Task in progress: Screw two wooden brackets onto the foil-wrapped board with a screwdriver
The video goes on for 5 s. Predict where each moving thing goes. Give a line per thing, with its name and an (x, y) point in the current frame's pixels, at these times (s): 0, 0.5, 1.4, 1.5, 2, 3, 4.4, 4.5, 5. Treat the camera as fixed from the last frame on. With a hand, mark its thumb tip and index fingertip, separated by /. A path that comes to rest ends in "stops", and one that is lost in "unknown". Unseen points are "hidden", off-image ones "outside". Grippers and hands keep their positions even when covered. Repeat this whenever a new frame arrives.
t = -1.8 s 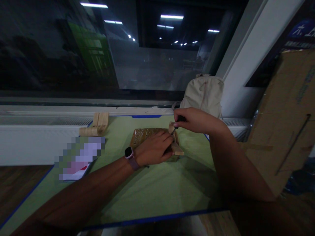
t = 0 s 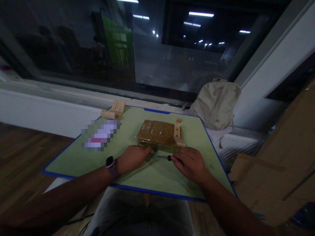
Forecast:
curved wooden bracket: hidden hidden hidden hidden hidden hidden (133, 106) (136, 107) (136, 142)
left hand: (148, 155)/(147, 154) (145, 153)/(144, 154) (146, 143)/(149, 145) (150, 145)/(153, 148) (167, 155)/(163, 151) (111, 116)/(113, 110) (122, 92)/(124, 94) (120, 86)/(125, 93) (134, 85)/(141, 115)
right hand: (172, 157)/(172, 160) (165, 162)/(164, 158) (168, 159)/(167, 157) (167, 159)/(164, 153) (165, 160)/(163, 158) (167, 157)/(169, 161) (168, 162)/(169, 166) (166, 165)/(167, 169) (167, 170)/(168, 178)

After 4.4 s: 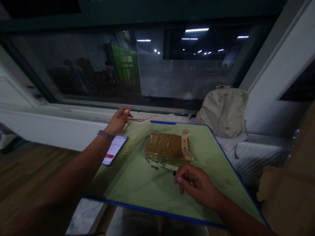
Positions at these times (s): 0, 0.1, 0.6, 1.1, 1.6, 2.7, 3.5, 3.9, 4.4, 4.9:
curved wooden bracket: (140, 121) (142, 122) (143, 159) (170, 138) (171, 149) (171, 150) (171, 150) (175, 150) (178, 150) (179, 151)
left hand: (129, 109)/(131, 110) (127, 105)/(132, 110) (140, 105)/(147, 131) (171, 119)/(165, 115) (176, 131)/(177, 130) (178, 135)/(171, 134) (177, 135)/(170, 134) (178, 135)/(170, 135) (177, 136)/(171, 135) (175, 137)/(172, 135)
right hand: (177, 179)/(179, 183) (176, 182)/(177, 186) (177, 189)/(180, 197) (181, 189)/(179, 196) (184, 187)/(179, 196) (182, 192)/(179, 202) (177, 190)/(174, 197) (177, 189)/(174, 197) (187, 196)/(179, 212) (195, 138)/(185, 142)

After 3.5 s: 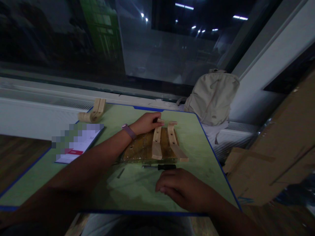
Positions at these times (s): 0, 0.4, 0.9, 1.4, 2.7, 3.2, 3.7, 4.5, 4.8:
curved wooden bracket: (157, 142) (161, 142) (164, 141) (165, 142) (166, 145) (167, 146) (166, 146) (167, 142) (166, 143)
right hand: (161, 189)/(157, 197) (161, 189)/(157, 197) (172, 207)/(162, 223) (186, 133)/(174, 139) (165, 132)/(163, 136) stops

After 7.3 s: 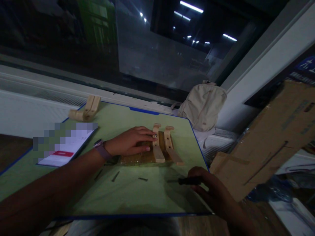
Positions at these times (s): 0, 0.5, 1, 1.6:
black-handled screwdriver: (187, 181) (183, 187) (123, 194) (107, 176)
right hand: (193, 184)/(189, 180) (177, 185)/(169, 183) (127, 195)/(124, 190) (113, 173)/(113, 171)

